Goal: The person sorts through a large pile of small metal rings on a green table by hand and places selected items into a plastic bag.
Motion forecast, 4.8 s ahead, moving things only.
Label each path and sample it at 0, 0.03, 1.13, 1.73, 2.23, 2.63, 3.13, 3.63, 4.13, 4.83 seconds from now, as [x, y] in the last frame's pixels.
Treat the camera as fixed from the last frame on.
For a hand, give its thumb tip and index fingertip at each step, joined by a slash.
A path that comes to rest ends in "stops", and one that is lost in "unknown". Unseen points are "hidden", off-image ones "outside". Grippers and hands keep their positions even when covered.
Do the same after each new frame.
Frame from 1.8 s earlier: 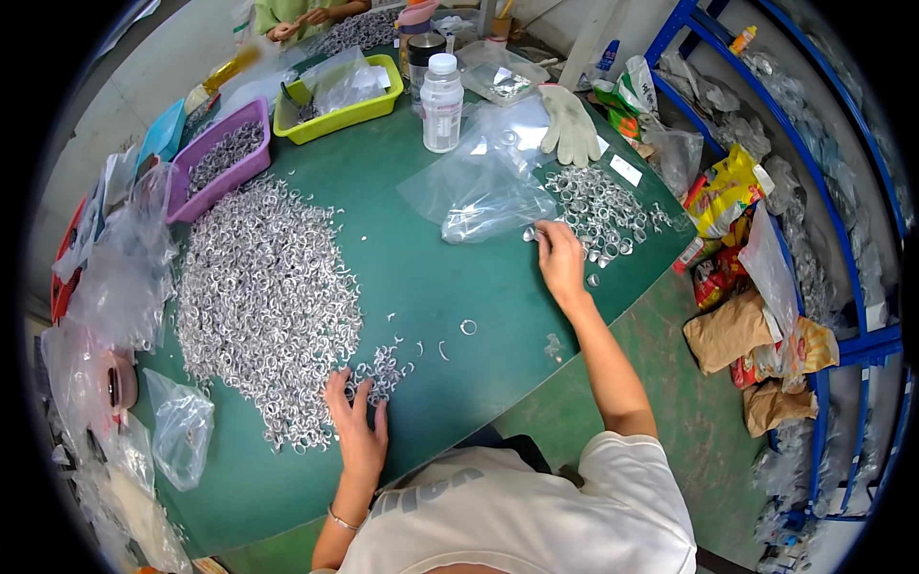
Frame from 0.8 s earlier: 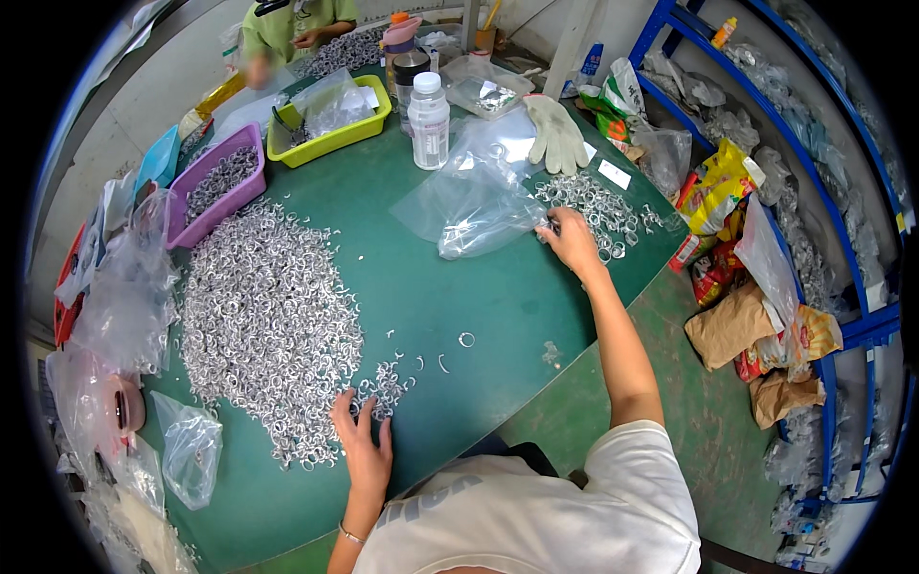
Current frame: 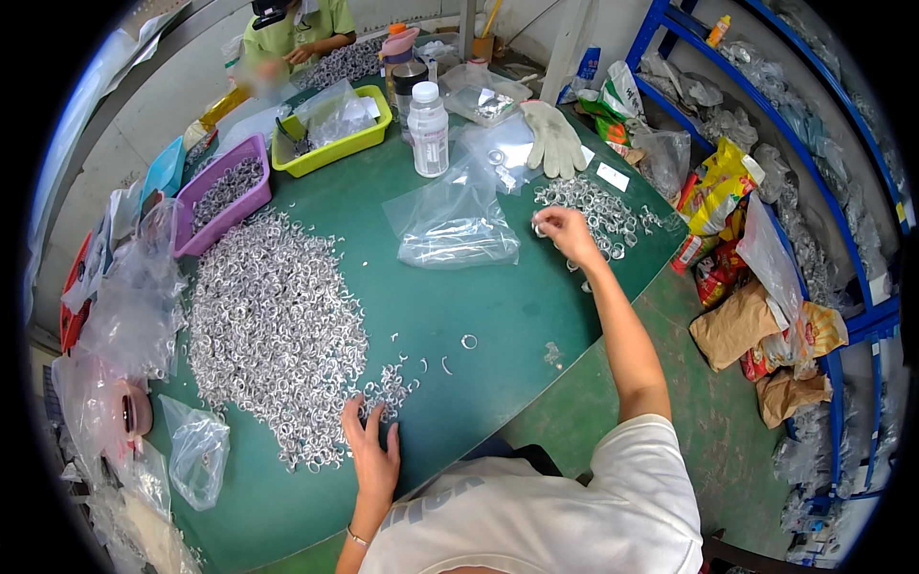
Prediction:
handful of shiny metal pieces: hidden hidden [447, 381] [455, 384] [451, 387] [461, 389] [483, 370] [478, 381] stops
left hand: [392, 429]/[380, 407] [391, 429]/[380, 408] [444, 352]/[455, 347] [457, 359]/[464, 347] [452, 365]/[457, 352] [465, 367]/[470, 354] [476, 341]/[498, 344] [477, 357]/[492, 357] [475, 356]/[491, 356] [485, 355]/[488, 348]
right hand: [539, 227]/[533, 219] [541, 224]/[536, 216] [562, 245]/[562, 240] [546, 269]/[546, 264] [598, 255]/[598, 250] [587, 263]/[590, 256] [522, 336]/[520, 328] [597, 262]/[597, 255] [569, 263]/[568, 257] [577, 255]/[581, 253]

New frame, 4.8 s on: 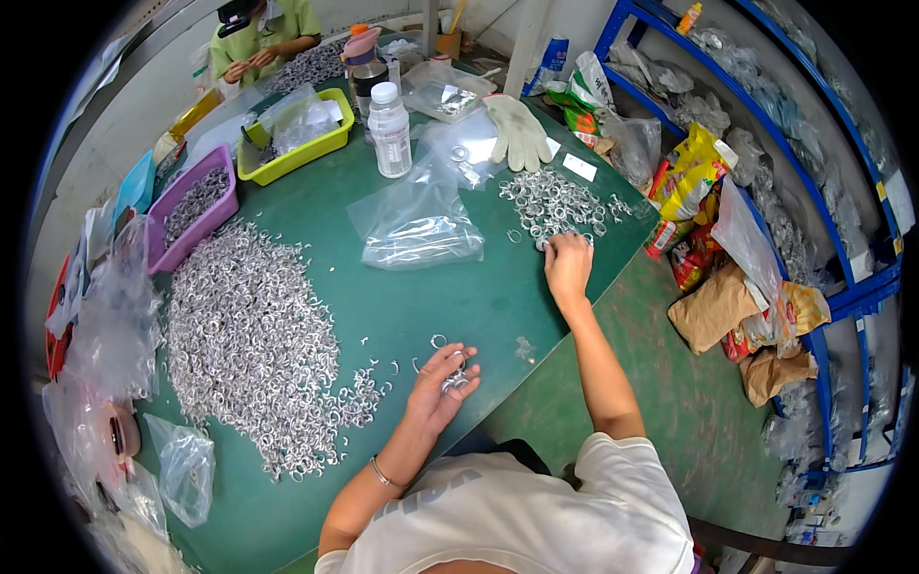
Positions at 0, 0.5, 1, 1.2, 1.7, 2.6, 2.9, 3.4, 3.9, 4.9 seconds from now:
handful of shiny metal pieces: [455, 379] [455, 383] [464, 351] [462, 348] [431, 350] [441, 323] [469, 315] [481, 319] [480, 324] [473, 333]
left hand: [456, 353]/[459, 346] [462, 355]/[464, 345] [484, 345]/[474, 323] [480, 345]/[474, 327] [408, 327]/[435, 316] [307, 266]/[292, 222] unknown
right hand: [546, 247]/[550, 245] [535, 264]/[528, 262] [485, 335]/[482, 337] [485, 333]/[485, 337] [552, 233]/[559, 222] [439, 294]/[425, 294] [466, 286]/[458, 289] [472, 294]/[465, 296] [475, 301]/[467, 302] [472, 305]/[464, 307]

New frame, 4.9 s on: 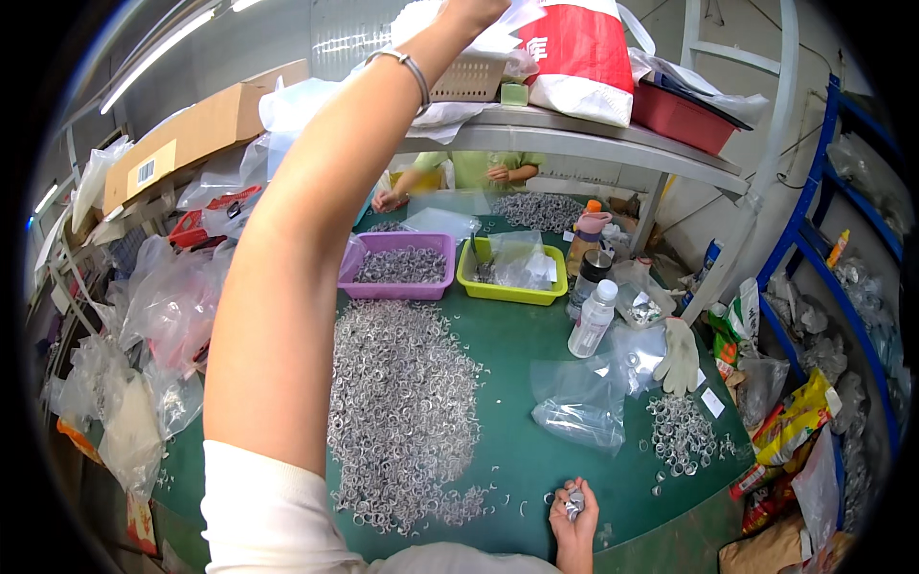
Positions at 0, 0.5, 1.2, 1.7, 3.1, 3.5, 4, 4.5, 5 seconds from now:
handful of shiny metal pieces: [574, 502] [575, 505] [546, 506] [577, 489] hidden hidden hidden hidden hidden
clear plastic bag: [520, 17] [571, 228] [517, 465] [542, 469] [487, 430] [260, 313] [260, 328] stops
left hand: outside [634, 290]/[665, 264] [523, 498]/[547, 461] [521, 471]/[521, 456] [450, 374]/[451, 370] [227, 275]/[228, 271] [221, 319]/[222, 316] [322, 483]/[324, 465] [428, 529]/[433, 520]
right hand: [586, 482]/[579, 480] [585, 484]/[578, 475] [545, 488]/[540, 489] [560, 483]/[557, 484] [554, 500]/[553, 488] [464, 514]/[460, 503] [459, 514]/[457, 502] [424, 495]/[417, 484] [442, 528]/[443, 512]

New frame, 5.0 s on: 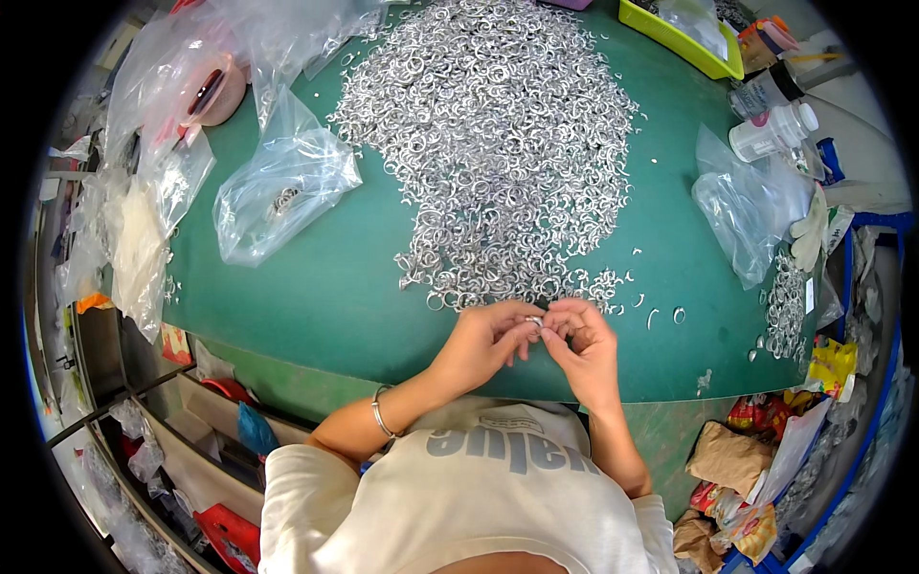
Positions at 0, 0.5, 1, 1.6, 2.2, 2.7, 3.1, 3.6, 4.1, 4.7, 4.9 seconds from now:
handful of silver metal rings: [534, 323] [508, 312] [521, 317] [507, 350] [504, 341] [499, 341] [500, 320] [491, 310] [495, 321] [506, 325] [499, 321]
left hand: [532, 328]/[539, 313] [515, 325]/[522, 305] [514, 305]/[531, 303] [518, 332]/[539, 322] [522, 323]/[540, 310] [511, 311]/[532, 306] [505, 290]/[524, 278] [494, 297]/[522, 272] [503, 287]/[527, 275] [518, 299]/[535, 285] [513, 297]/[531, 284]
right hand: [548, 328]/[555, 305] [554, 274]/[558, 250] [539, 314]/[550, 286] [550, 296]/[552, 274] [542, 248]/[542, 229] [532, 251]/[535, 223] [539, 281]/[541, 251] [551, 244]/[559, 211] [553, 234]/[569, 197] [534, 239]/[532, 206] [547, 238]/[549, 209]

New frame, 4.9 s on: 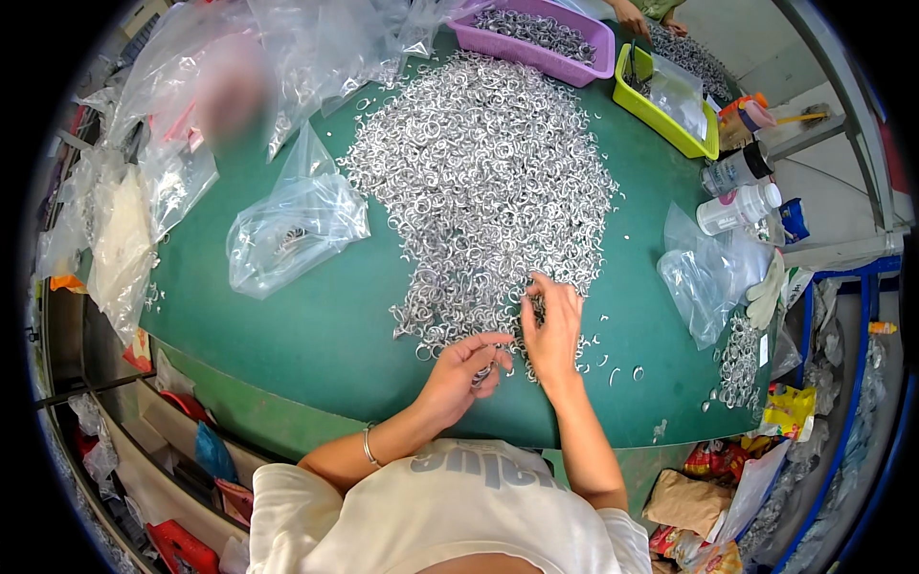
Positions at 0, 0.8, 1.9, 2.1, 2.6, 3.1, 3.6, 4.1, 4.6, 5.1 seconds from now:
handful of silver metal rings: [481, 373] [488, 368] [520, 346] [510, 362] [508, 344] [505, 330] [494, 343] [500, 324] stops
left hand: [495, 353]/[511, 342] [500, 345]/[517, 336] [519, 316]/[537, 319] [527, 328]/[544, 340] [507, 315]/[529, 316] [501, 306]/[520, 296] [490, 301]/[507, 317] [487, 291]/[514, 290] [501, 297]/[521, 294] [484, 290]/[518, 292]
right hand: [527, 301]/[532, 276] [583, 301]/[601, 274] [554, 311]/[558, 283] [515, 284]/[520, 241] [541, 283]/[551, 251] [528, 295]/[534, 248] [527, 252]/[542, 211] [528, 281]/[538, 243] [538, 286]/[536, 255] [545, 213]/[554, 183]

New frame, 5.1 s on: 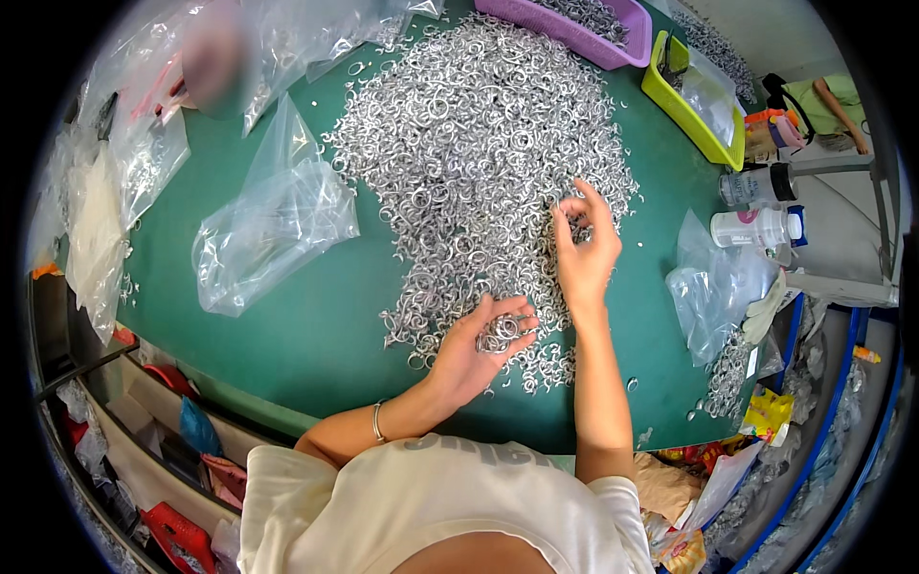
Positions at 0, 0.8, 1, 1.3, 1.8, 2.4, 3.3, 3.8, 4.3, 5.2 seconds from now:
handful of silver metal rings: [501, 331] [487, 339] [486, 347] [490, 373] [466, 391] [476, 408] [441, 411] [431, 420] [425, 427] [440, 417]
left hand: [484, 298]/[520, 301] [501, 326]/[509, 286] [494, 367]/[498, 298] [494, 391]/[507, 327] [480, 370]/[497, 364] [482, 377]/[504, 389] [444, 371]/[468, 385] [430, 379]/[456, 389] [430, 388]/[450, 406] [443, 392]/[463, 389]
right hand: [557, 215]/[573, 183] [548, 363]/[562, 334] [529, 394]/[544, 363] [527, 392]/[538, 371] [519, 388]/[540, 367] [531, 385]/[534, 367] [477, 394]/[477, 361] [468, 368]/[469, 345] [450, 365]/[447, 339] [453, 318]/[451, 285]

